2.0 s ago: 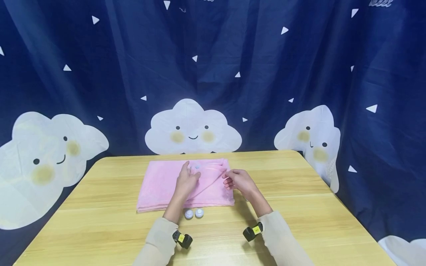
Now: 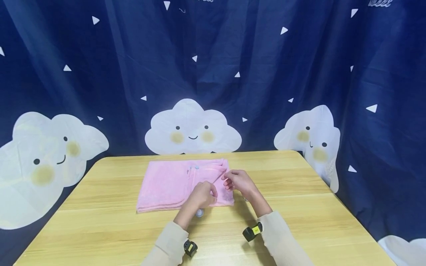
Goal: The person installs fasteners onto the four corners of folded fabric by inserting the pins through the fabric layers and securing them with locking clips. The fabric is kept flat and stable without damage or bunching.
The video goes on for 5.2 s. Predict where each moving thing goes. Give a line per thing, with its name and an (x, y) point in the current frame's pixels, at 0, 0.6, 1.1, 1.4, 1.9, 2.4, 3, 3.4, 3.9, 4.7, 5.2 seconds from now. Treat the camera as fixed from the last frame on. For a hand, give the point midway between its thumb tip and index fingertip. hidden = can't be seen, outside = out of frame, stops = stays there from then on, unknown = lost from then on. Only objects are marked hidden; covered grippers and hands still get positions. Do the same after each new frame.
small blue fastener pin: hidden hidden hidden hidden hidden (257, 199) (257, 199) hidden hidden hidden (222, 185)
left hand: (213, 201) (210, 190) (213, 186) (216, 183) stops
right hand: (222, 178) (220, 186) (224, 182) (223, 182) (227, 179) (250, 190) (255, 199) (251, 189) (227, 182) (222, 184) (220, 178)

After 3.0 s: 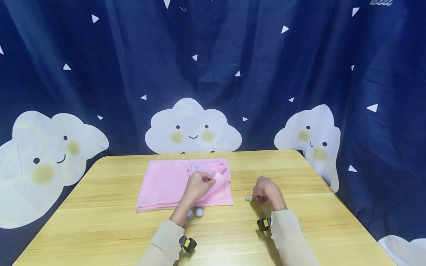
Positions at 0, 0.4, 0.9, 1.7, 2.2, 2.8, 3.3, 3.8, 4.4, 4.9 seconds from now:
small blue fastener pin: (257, 199) hidden hidden hidden (222, 185) stops
right hand: (255, 198) (251, 189) (227, 182) (222, 183) stops

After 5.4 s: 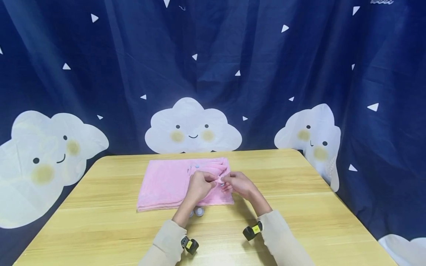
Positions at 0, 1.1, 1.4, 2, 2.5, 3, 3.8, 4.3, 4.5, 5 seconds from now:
round pale blue locking clip: (192, 214) (192, 214) (192, 214) (192, 214) (192, 214) (192, 214) (189, 214) (197, 196) (201, 189) (208, 172)
left hand: (215, 182) (216, 182) (216, 183) (216, 185) (215, 183) (204, 194) (186, 212) (192, 201) (198, 192) (211, 173)

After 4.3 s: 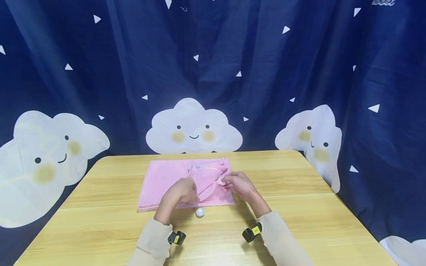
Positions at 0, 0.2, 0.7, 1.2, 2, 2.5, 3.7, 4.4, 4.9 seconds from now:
round pale blue locking clip: (199, 196) (202, 189) (210, 172) (216, 172) (219, 173) (220, 175) (223, 179) (215, 173) (203, 167)
left hand: (193, 202) (199, 193) (212, 173) (214, 169) (217, 173) (216, 174) (218, 178) (210, 176) (200, 168)

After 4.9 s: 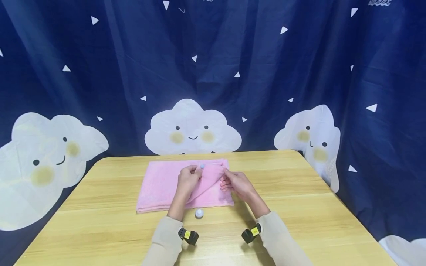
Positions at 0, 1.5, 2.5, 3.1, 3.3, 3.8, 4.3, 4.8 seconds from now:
left hand: (198, 169) (219, 188) (215, 204) (209, 188) (210, 190) (217, 185) (215, 183) (214, 182)
right hand: (221, 176) (224, 174) (223, 176) (221, 185) (222, 185) (222, 184) (230, 180) (243, 195)

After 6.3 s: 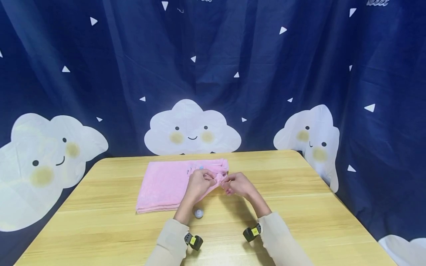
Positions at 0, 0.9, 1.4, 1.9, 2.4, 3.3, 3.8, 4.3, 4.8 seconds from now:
round pale blue locking clip: (198, 214) (198, 214) (198, 214) (198, 214) (198, 214) (198, 214) (198, 215) (204, 196) (209, 178)
left hand: (214, 182) (215, 185) (214, 184) (214, 186) (214, 184) (205, 198) (197, 215) (204, 206) (213, 183)

